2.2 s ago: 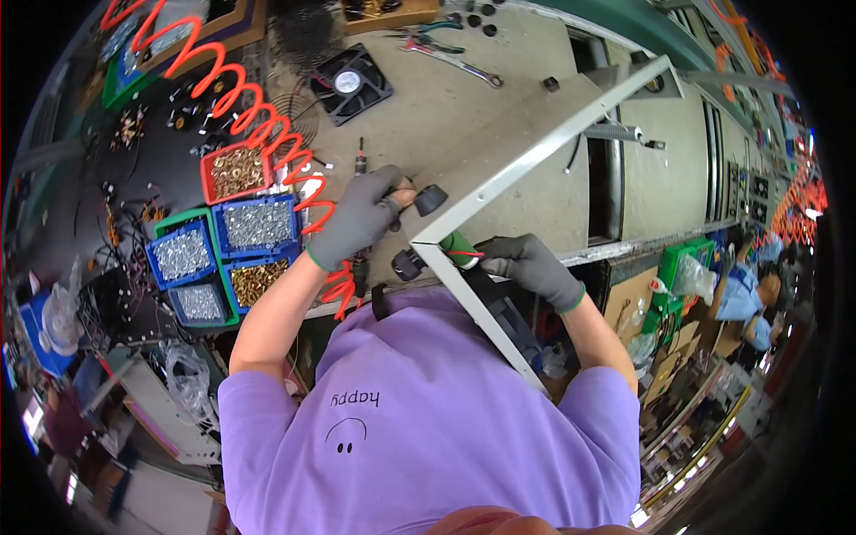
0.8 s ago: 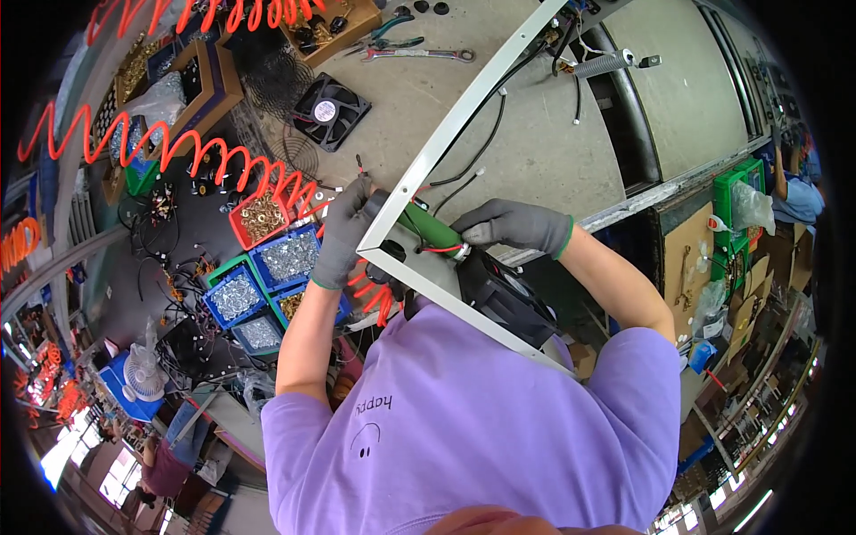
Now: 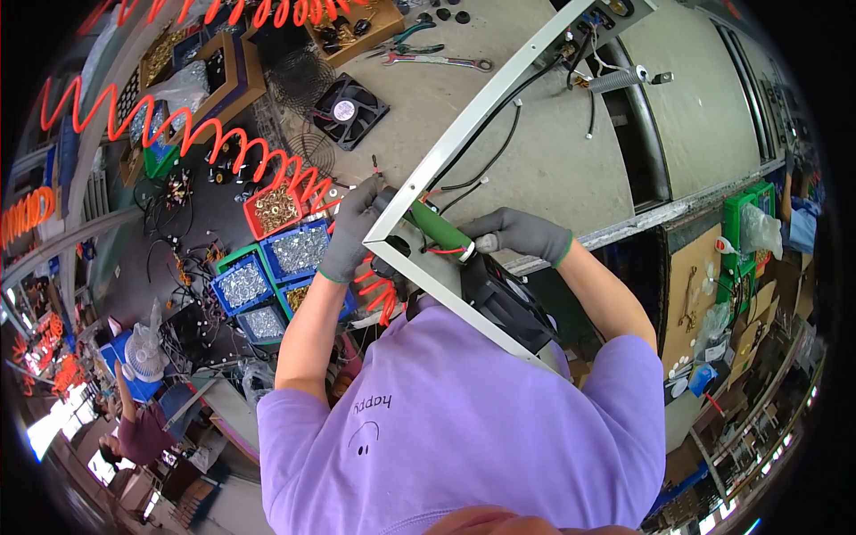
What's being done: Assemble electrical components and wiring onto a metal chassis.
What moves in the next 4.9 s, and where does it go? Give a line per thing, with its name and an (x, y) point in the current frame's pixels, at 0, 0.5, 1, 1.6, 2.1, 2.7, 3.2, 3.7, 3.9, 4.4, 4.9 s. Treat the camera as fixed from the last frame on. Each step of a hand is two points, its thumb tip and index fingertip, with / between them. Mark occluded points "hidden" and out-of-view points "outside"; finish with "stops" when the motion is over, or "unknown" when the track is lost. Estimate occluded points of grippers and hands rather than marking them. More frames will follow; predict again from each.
right hand: (480, 251)/(456, 236) (475, 247)/(458, 227) (479, 253)/(455, 242) (471, 255)/(461, 247) (476, 258)/(451, 247) (477, 245)/(463, 224) (470, 249)/(446, 229) (456, 239)/(440, 237) (453, 248)/(444, 245) (455, 244)/(448, 245) (459, 241)/(450, 235)

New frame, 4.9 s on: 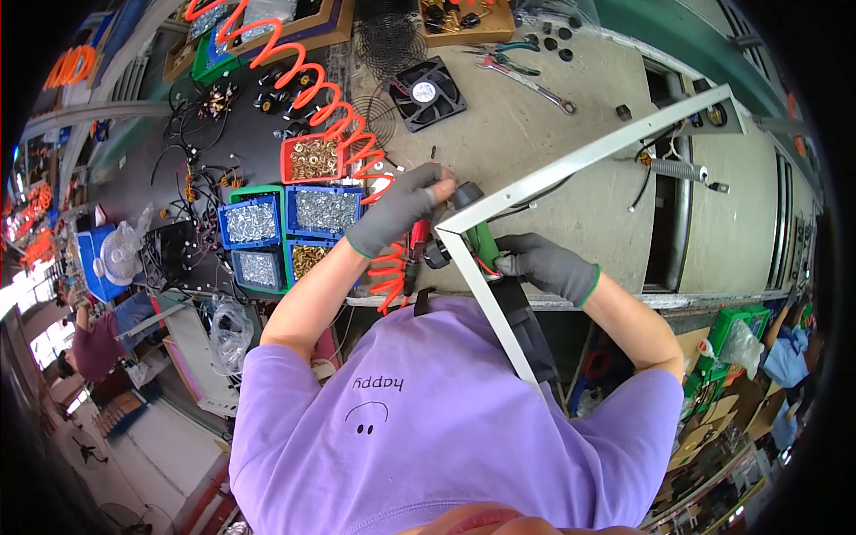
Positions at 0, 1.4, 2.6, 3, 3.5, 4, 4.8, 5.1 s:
grey metal chassis: (546, 174) (573, 177) (574, 177) (571, 182) (577, 183) (574, 181) stops
green-handled needle-nose pliers: (499, 55) (499, 55) (499, 55) (499, 55) (506, 57) (512, 71) (390, 215) (399, 223)
silver combination wrench: (531, 84) (531, 84) (531, 84) (531, 84) (544, 100) (527, 121) (507, 104) (507, 104)
left hand: (456, 187)/(459, 192) (481, 199)/(475, 198) (496, 121)/(493, 107) (542, 71)/(523, 53) (559, 84)/(544, 64) (530, 104)/(518, 76) (382, 214)/(407, 211) (394, 249)/(410, 225)
right hand: (495, 263)/(483, 252) (511, 274)/(504, 248) (503, 273)/(489, 253) (499, 277)/(486, 254) (502, 280)/(490, 254) (501, 274)/(489, 254) (509, 271)/(499, 253) (511, 272)/(501, 256)

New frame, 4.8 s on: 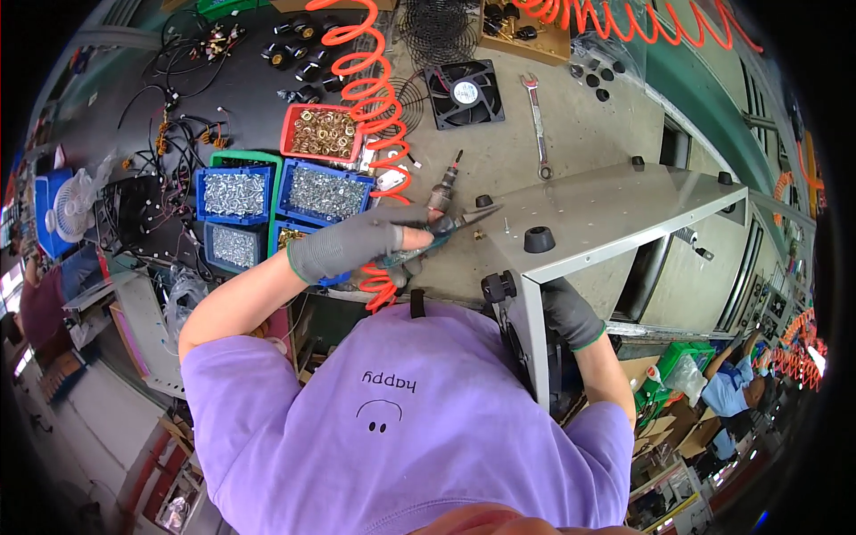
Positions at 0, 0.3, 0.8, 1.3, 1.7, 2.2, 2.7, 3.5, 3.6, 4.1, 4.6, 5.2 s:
grey metal chassis: (598, 221) (599, 221) (597, 219) (599, 219) (598, 218) (597, 217) (597, 215) (593, 215) (592, 217) (586, 219) (549, 217) (592, 214)
green-handled needle-nose pliers: (441, 234) (452, 246) (462, 246) (463, 249) (451, 224) (456, 237) (449, 245) (456, 235) (462, 237) (460, 239) (430, 235) (454, 244)
green cylindrical resistor: hidden hidden hidden hidden hidden hidden hidden hidden (513, 282) (502, 277) (491, 268) (513, 281)
left hand: (430, 230)/(444, 225) (440, 271)/(445, 241) (445, 275)/(446, 245) (429, 283)/(459, 232) (422, 240)/(469, 207) (425, 259)/(455, 223) (416, 270)/(452, 229) (417, 261)/(447, 234) (424, 267)/(451, 238) (413, 267)/(444, 251) (398, 251)/(435, 212) (418, 276)/(447, 240)

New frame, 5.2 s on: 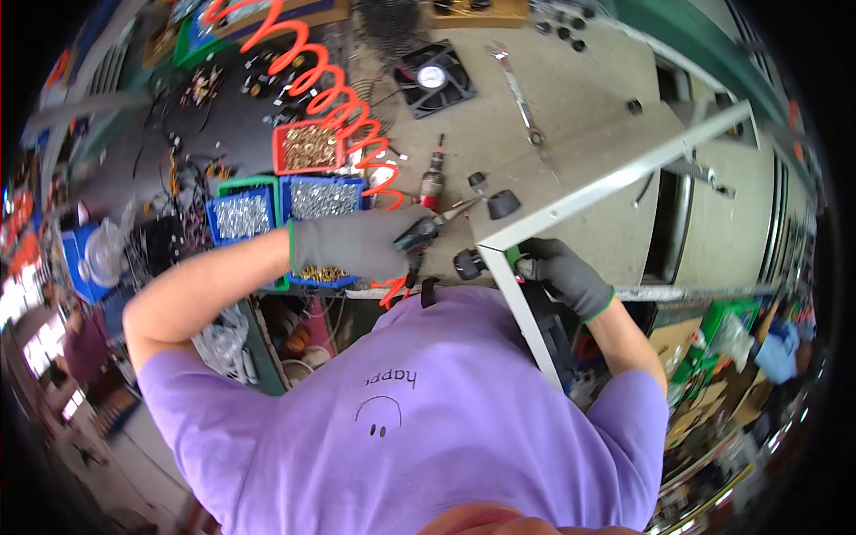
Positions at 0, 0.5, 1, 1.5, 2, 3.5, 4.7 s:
grey metal chassis: (586, 170) (594, 170) (597, 165) (596, 170) (589, 173) (537, 160) (555, 117)
green-handled needle-nose pliers: (427, 229) (399, 247) (426, 244) (417, 250) (443, 224) hidden hidden
green cylindrical resistor: (514, 257) hidden hidden hidden (515, 266) (493, 234) (494, 223)
left hand: (398, 267)/(428, 226) (435, 263)/(420, 261) (468, 262)/(459, 258) (440, 271)/(437, 265) (406, 270)/(435, 216) (390, 254)/(412, 221) (568, 123)/(576, 111)
right hand: (517, 267)/(506, 253) (517, 268)/(508, 253) (522, 266)/(511, 249) (527, 269)/(513, 252) (517, 268)/(505, 250) (511, 278)/(499, 243) (527, 286)/(526, 269)

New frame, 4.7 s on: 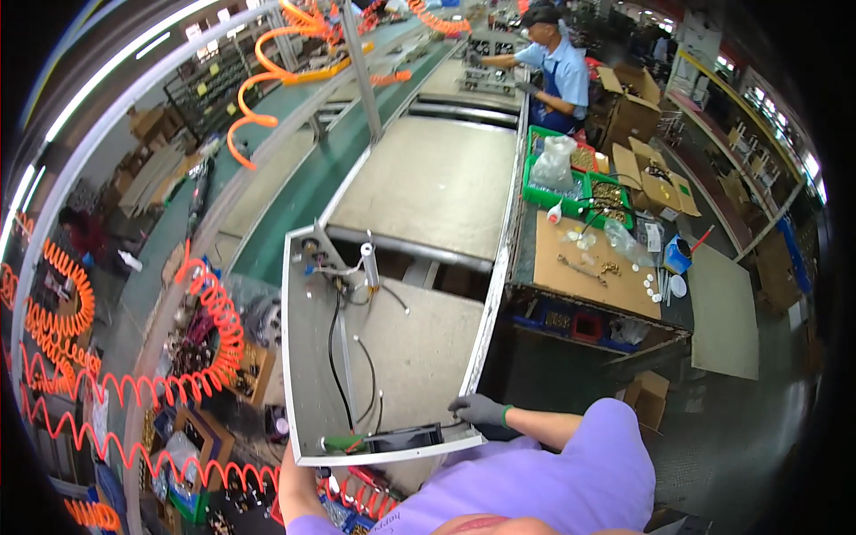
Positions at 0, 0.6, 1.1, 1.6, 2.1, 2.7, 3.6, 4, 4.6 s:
grey metal chassis: (321, 368) (316, 352) (324, 343) (321, 343) (321, 352) (333, 356) (353, 360) (362, 342) (347, 350)
left hand: (323, 362)/(321, 351) (312, 425)/(315, 418) (317, 431)/(317, 428) (318, 430)/(318, 425) (313, 431)/(315, 423) (333, 437)/(331, 428) (387, 376)/(374, 365) (355, 363)/(335, 341) (341, 359)/(327, 340)
right hand: (458, 415)/(450, 410) (466, 416)/(457, 405) (463, 425)/(460, 418) (464, 420)/(458, 410) (455, 425)/(451, 418) (483, 384)/(469, 391) (517, 317)/(506, 310) (505, 308)/(491, 317) (496, 328)/(485, 332)

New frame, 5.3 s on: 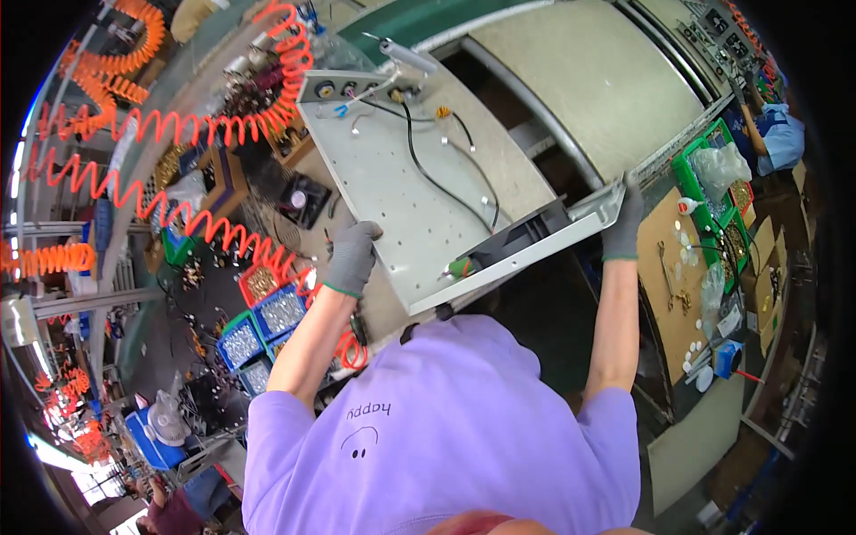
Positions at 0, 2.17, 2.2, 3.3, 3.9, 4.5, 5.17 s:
grey metal chassis: (415, 201) (476, 209) (476, 209) (465, 197) stops
green cylindrical resistor: (459, 267) (528, 250) stops
black wire with white connector: hidden (546, 193) (546, 193) (546, 193) (550, 183) (522, 184) (506, 185)
left hand: (379, 228)/(382, 206) (515, 293)/(523, 281) (514, 291)/(523, 278) (506, 269)/(514, 261) (553, 223)/(543, 218) (536, 197)/(541, 204) (522, 195)/(526, 194)
right hand: (629, 174)/(619, 178) (587, 319)/(581, 306) (584, 318)/(577, 305) (538, 282)/(524, 271) (537, 334)/(527, 329) (535, 353)/(528, 349) (528, 350)/(522, 345)

